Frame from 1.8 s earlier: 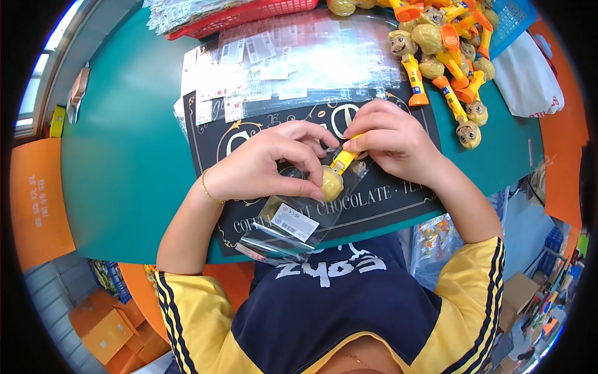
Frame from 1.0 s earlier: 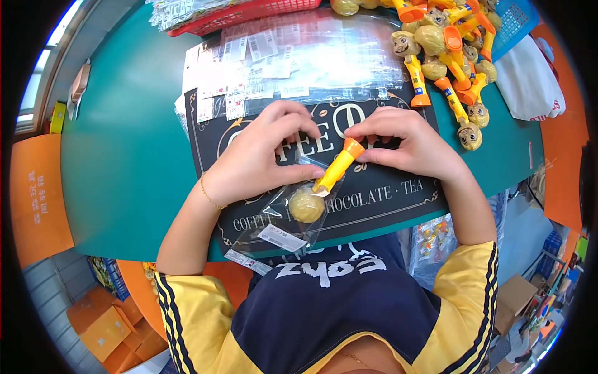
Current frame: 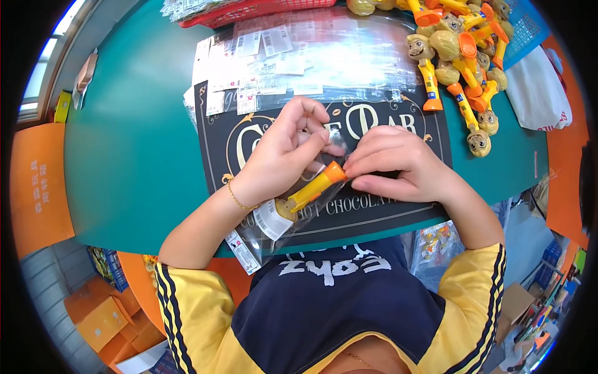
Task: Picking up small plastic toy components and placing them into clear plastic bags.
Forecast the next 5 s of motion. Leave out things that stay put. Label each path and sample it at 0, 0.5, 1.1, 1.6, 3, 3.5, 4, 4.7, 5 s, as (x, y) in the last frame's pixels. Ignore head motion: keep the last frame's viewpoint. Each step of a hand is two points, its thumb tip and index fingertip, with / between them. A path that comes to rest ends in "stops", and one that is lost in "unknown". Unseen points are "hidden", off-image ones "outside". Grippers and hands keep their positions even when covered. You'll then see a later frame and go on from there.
yellow and orange character toy: (305, 195) (296, 209) (309, 196) (310, 196) (317, 201) (315, 205) (332, 199) (340, 189) (336, 180)
clear plastic bag with label: (288, 204) (295, 207) (308, 198) (309, 198) (313, 201) (307, 201) (324, 199) (333, 188) (329, 182)
left hand: (326, 135)/(325, 120) (337, 115)/(331, 108) (330, 155)/(328, 154) (332, 154)/(330, 152) (321, 153)/(314, 145) (318, 132)/(330, 138) (319, 135)/(333, 121) (309, 129)/(323, 121) (285, 112)/(303, 109)
right hand: (360, 193)/(356, 175) (358, 184)/(343, 179) (380, 132)/(362, 132) (357, 189)/(339, 163) (364, 149)/(350, 133) (362, 153)/(340, 149) (347, 141)/(345, 124) (422, 86)/(425, 82) (473, 236)/(468, 231)

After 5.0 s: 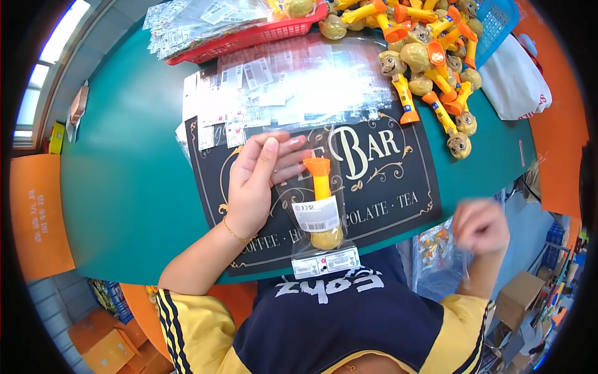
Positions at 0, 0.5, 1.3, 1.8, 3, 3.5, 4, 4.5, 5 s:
left hand: (270, 143)/(287, 138) (268, 139)/(283, 134) (271, 144)/(289, 137) (307, 177)/(306, 169) (295, 174)/(284, 173) (301, 178)/(306, 166) (298, 170)/(293, 170) (293, 167)/(286, 162) (294, 165)/(305, 158)
right hand: (464, 234)/(458, 230) (380, 214)/(384, 197) (356, 162)/(347, 159) (342, 169)/(340, 167) (340, 171)/(344, 176) (335, 185)/(343, 179) (338, 177)/(335, 146) (336, 165)/(337, 160) (339, 163)/(344, 161)

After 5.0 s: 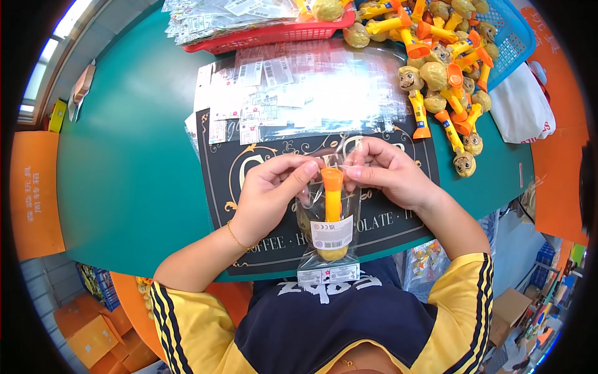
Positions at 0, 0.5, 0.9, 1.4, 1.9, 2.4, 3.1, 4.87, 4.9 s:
yellow and orange character toy: (455, 142) (455, 142) (455, 142) (455, 142) (455, 142) (455, 142) (455, 142) (465, 160) (467, 164)
left hand: (310, 168)/(320, 162) (305, 161)/(317, 157) (299, 157)/(309, 153) (304, 162)/(311, 152) (299, 163)/(308, 162) (292, 160)/(303, 164) (317, 185)/(320, 162) (334, 211)/(333, 194) (333, 207)/(334, 189)
right hand: (354, 170)/(358, 169) (351, 161)/(346, 160) (355, 158)/(355, 157) (356, 161)/(348, 151) (362, 161)/(349, 157) (367, 161)/(359, 167) (351, 188)/(346, 137) (462, 162)/(464, 146) (462, 165)/(463, 149)

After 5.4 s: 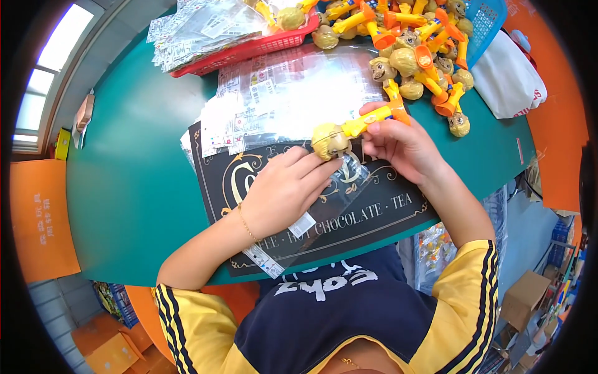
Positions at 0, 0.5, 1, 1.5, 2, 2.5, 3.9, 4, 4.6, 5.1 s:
yellow and orange character toy: (357, 126) (371, 143) (371, 154) (368, 162) (361, 158) (338, 183) (305, 159) (305, 157) (306, 148) (325, 193)
clear plastic bag with label: (306, 213) (305, 217) (301, 219) (304, 220) (301, 220) (294, 228) (291, 217) (292, 216) (336, 205) (332, 210)
left hand: (322, 187)/(335, 168) (326, 182)/(334, 166) (327, 183)/(330, 170) (324, 188)/(328, 179) (326, 182)/(311, 135) (318, 163)/(328, 151) (292, 138)/(309, 125) (291, 136)/(308, 122) (292, 137)/(310, 125) (304, 145)/(318, 135)
right hand: (374, 122)/(363, 111) (388, 123)/(376, 130) (385, 141)/(382, 135) (390, 174)/(384, 160) (384, 165)/(378, 153) (368, 195)/(361, 184) (335, 183)/(331, 151) (333, 191)/(329, 163) (341, 154)/(328, 119) (347, 164)/(319, 147)

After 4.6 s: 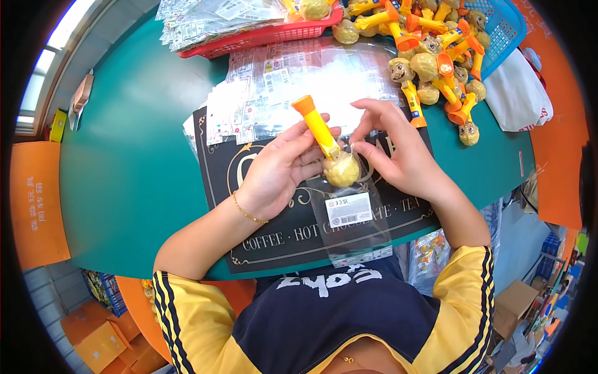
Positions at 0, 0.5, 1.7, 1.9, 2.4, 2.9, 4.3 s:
yellow and orange character toy: (327, 143) (343, 192) (345, 193) (327, 197) (324, 210) (323, 210) (314, 205)
clear plastic bag with label: (349, 204) (344, 209) (341, 202) (326, 202) (318, 210) (318, 211) (310, 208)
left hand: (309, 130)/(327, 119) (320, 140)/(333, 131) (324, 157)/(335, 158) (323, 155)/(331, 158) (328, 161)/(334, 169) (331, 161)/(334, 170) (326, 159)/(330, 166)
right hand: (358, 152)/(350, 115) (364, 164)/(338, 144) (379, 149)/(374, 148) (380, 149)/(367, 154) (374, 194)/(351, 173) (366, 185)/(353, 174) (365, 187)/(350, 171)

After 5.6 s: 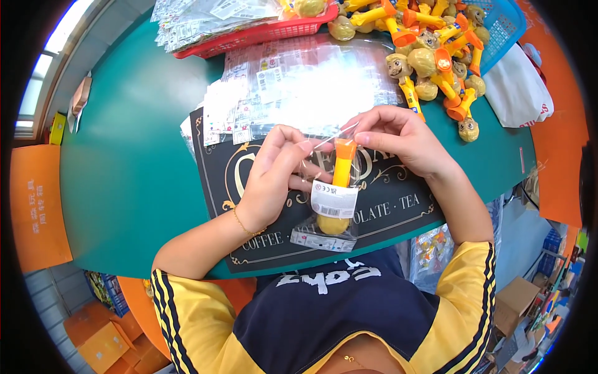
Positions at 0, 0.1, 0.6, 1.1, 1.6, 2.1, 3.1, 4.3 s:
yellow and orange character toy: (338, 187) (337, 194) (352, 216) (356, 219) (355, 217) (355, 219) (348, 184) (346, 183)
clear plastic bag with label: (332, 194) (332, 198) (343, 214) (347, 217) (345, 215) (346, 217) (345, 192) (343, 192)
left hand: (302, 141)/(308, 137) (311, 144)/(317, 131) (322, 147)/(336, 141) (324, 159)/(337, 146) (324, 149)/(343, 146) (331, 155)/(344, 155) (293, 119)/(315, 119) (290, 123)/(314, 123)
right hand: (361, 138)/(356, 137) (359, 145)/(356, 142) (348, 155)/(339, 137) (350, 146)/(347, 135) (353, 152)/(351, 138) (349, 145)/(348, 134) (390, 232)/(390, 228) (414, 147)/(419, 161)

